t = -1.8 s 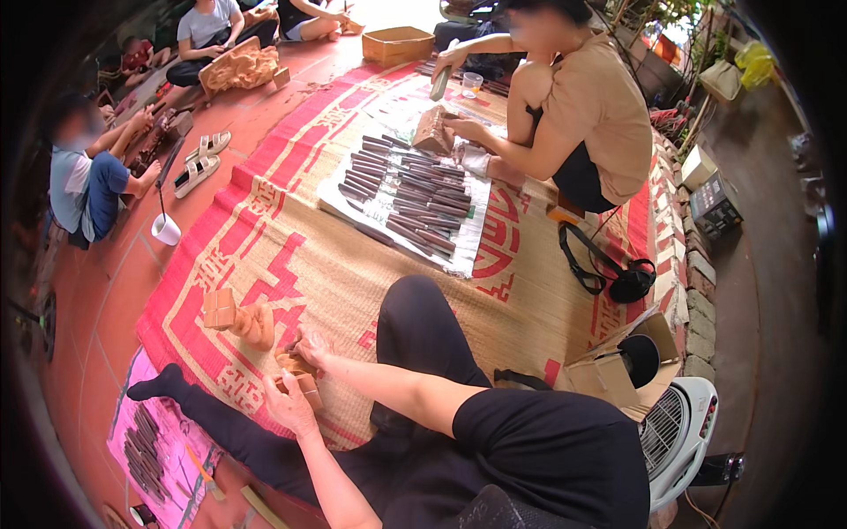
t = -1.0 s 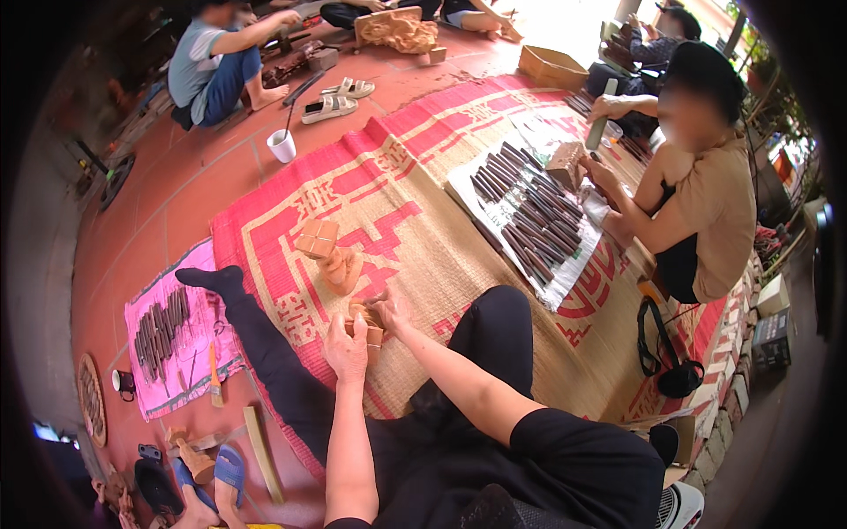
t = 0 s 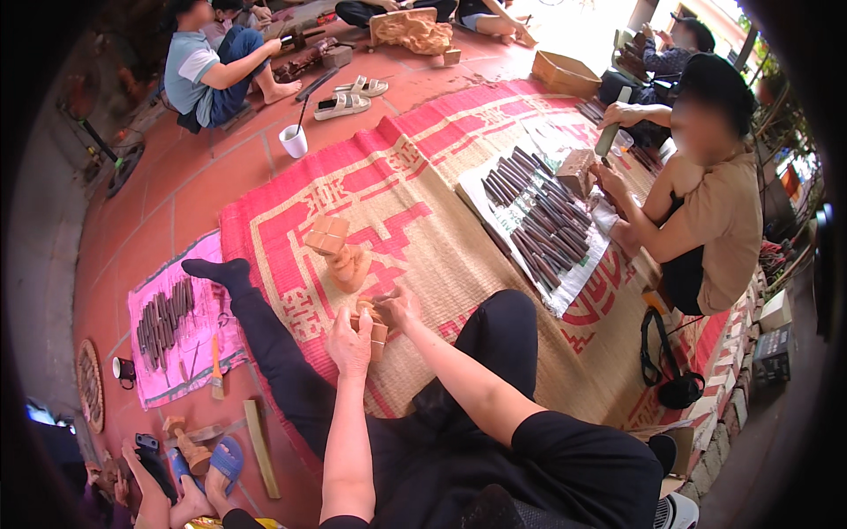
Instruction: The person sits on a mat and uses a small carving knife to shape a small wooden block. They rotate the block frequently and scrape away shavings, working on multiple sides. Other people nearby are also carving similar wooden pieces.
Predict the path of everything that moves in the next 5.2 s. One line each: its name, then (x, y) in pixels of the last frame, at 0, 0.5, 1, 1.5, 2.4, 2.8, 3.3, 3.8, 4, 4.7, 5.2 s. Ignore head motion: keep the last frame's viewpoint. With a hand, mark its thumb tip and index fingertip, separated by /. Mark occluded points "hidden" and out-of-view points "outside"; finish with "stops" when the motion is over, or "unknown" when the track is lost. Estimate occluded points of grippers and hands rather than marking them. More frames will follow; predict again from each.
right hand: (377, 303)/(387, 303) (383, 302)/(387, 298) (393, 309)/(400, 307) (386, 301)/(394, 299) (388, 303)/(395, 300) (387, 300)/(395, 298) (389, 297)/(394, 301) (385, 302)/(395, 299) (386, 299)/(397, 299) (389, 303)/(396, 300) (383, 308)/(392, 305)

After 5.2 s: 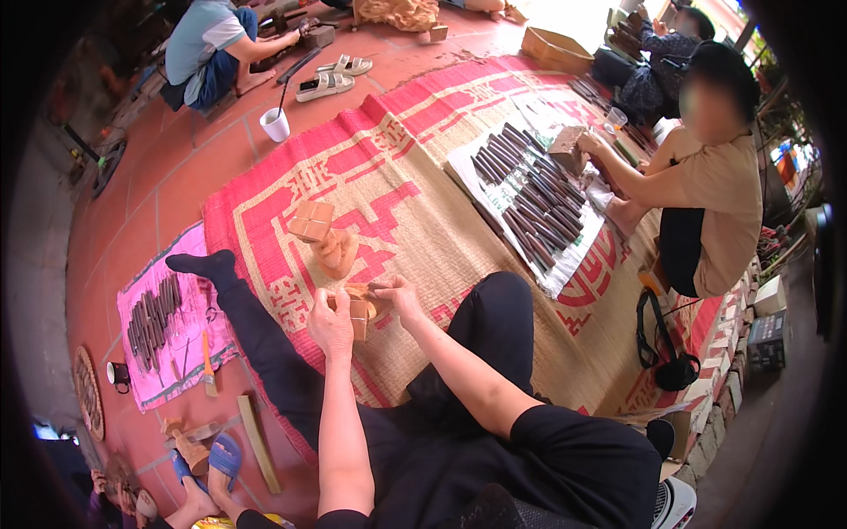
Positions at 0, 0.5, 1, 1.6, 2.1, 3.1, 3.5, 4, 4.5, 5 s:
small dark scraping blade: (376, 287) (386, 280) (394, 281) (386, 283) (379, 285) (381, 280) (379, 293) (379, 291) (377, 290) (390, 286)

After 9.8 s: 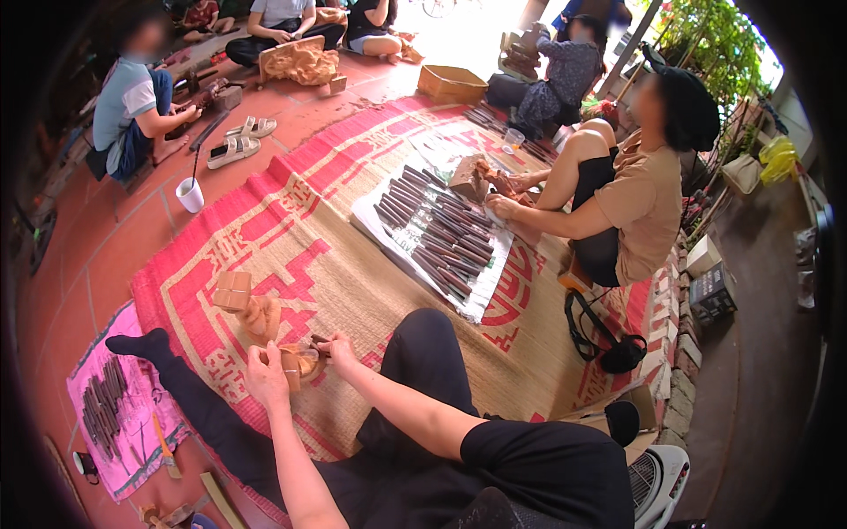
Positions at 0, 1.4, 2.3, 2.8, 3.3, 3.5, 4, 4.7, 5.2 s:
small dark scraping blade: (319, 340) (307, 339) (298, 346) (297, 346) (301, 340) (294, 352) (303, 348) (313, 335) (306, 350)
left hand: (270, 343)/(268, 360) (268, 348)/(265, 363) (268, 359)/(265, 370) (269, 364)/(267, 375) (275, 364)/(271, 374) (274, 365)/(270, 375) (274, 360)/(269, 371) (273, 354)/(268, 367) (271, 346)/(267, 361)
right hand: (314, 344)/(321, 341) (306, 344)/(314, 341) (301, 350)/(307, 344) (299, 350)/(306, 343) (301, 344)/(307, 339) (298, 352)/(303, 346) (304, 350)/(313, 344) (312, 341)/(322, 338) (312, 350)/(316, 343)

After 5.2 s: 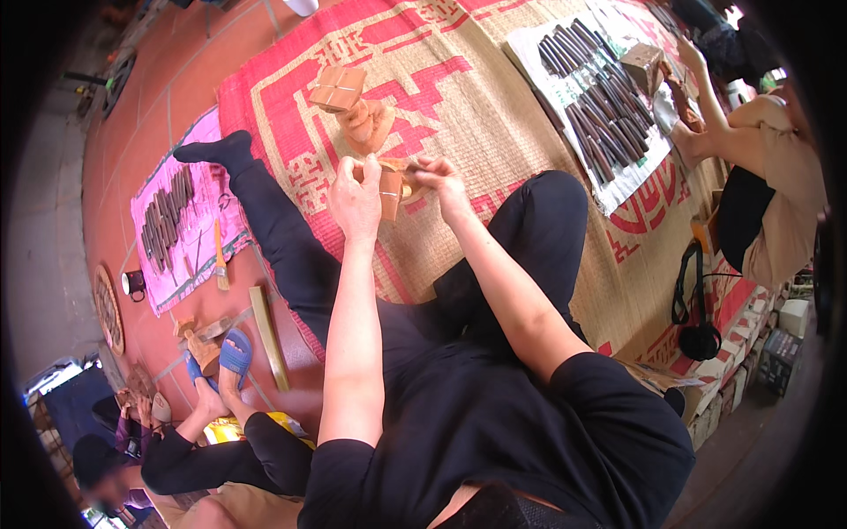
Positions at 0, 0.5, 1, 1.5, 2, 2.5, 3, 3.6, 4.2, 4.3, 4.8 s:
small dark scraping blade: (414, 171) (429, 180) (442, 183) (421, 170) (429, 170) (422, 169) (427, 178) (432, 188) (422, 169) (417, 184) (422, 197)
left hand: (374, 157)/(364, 172) (392, 139)/(374, 157) stops
right hand: (422, 172)/(428, 165) (436, 184)/(444, 183) (438, 182)/(447, 181) (420, 171)/(429, 169) (426, 174)/(436, 172) (421, 178)/(427, 174) (415, 183)/(421, 179) (425, 192)/(434, 193) (425, 177)/(429, 175) (423, 188)/(426, 185) (425, 196)/(425, 193)

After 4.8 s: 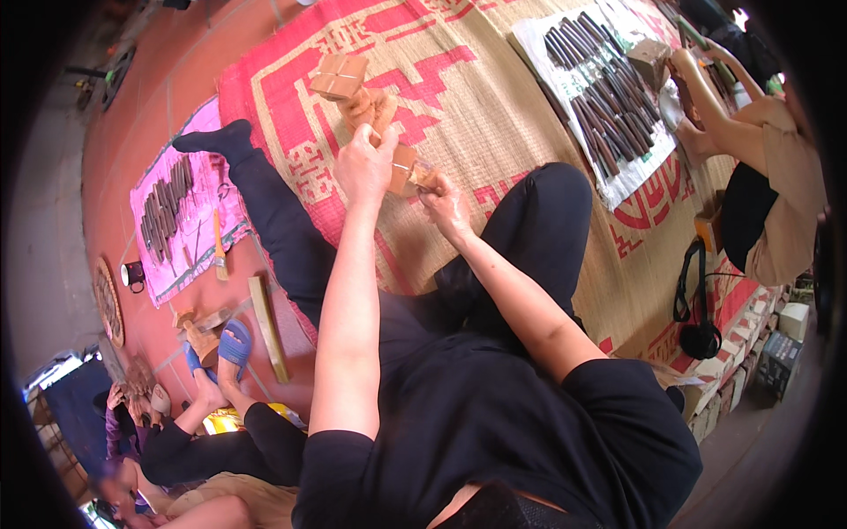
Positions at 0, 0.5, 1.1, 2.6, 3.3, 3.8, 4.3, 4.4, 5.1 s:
small dark scraping blade: (423, 188) (429, 174) (420, 161) (508, 151) (516, 194) (475, 193) (462, 171) (461, 168) (450, 151)
left hand: (391, 130)/(376, 147) (391, 131)/(376, 150) (392, 130)/(377, 148) (422, 130)/(398, 110) (402, 175)/(368, 144) (402, 176)/(370, 147) (402, 175)/(374, 150) (409, 172)/(381, 147) (400, 160)/(379, 136)
right hand: (426, 187)/(426, 184) (428, 180)/(430, 175) (423, 169)/(425, 162) (502, 158)/(503, 148) (513, 207)/(513, 187) (469, 201)/(470, 190) (436, 167)/(437, 159) (443, 155)/(445, 149) (452, 152)/(453, 150)

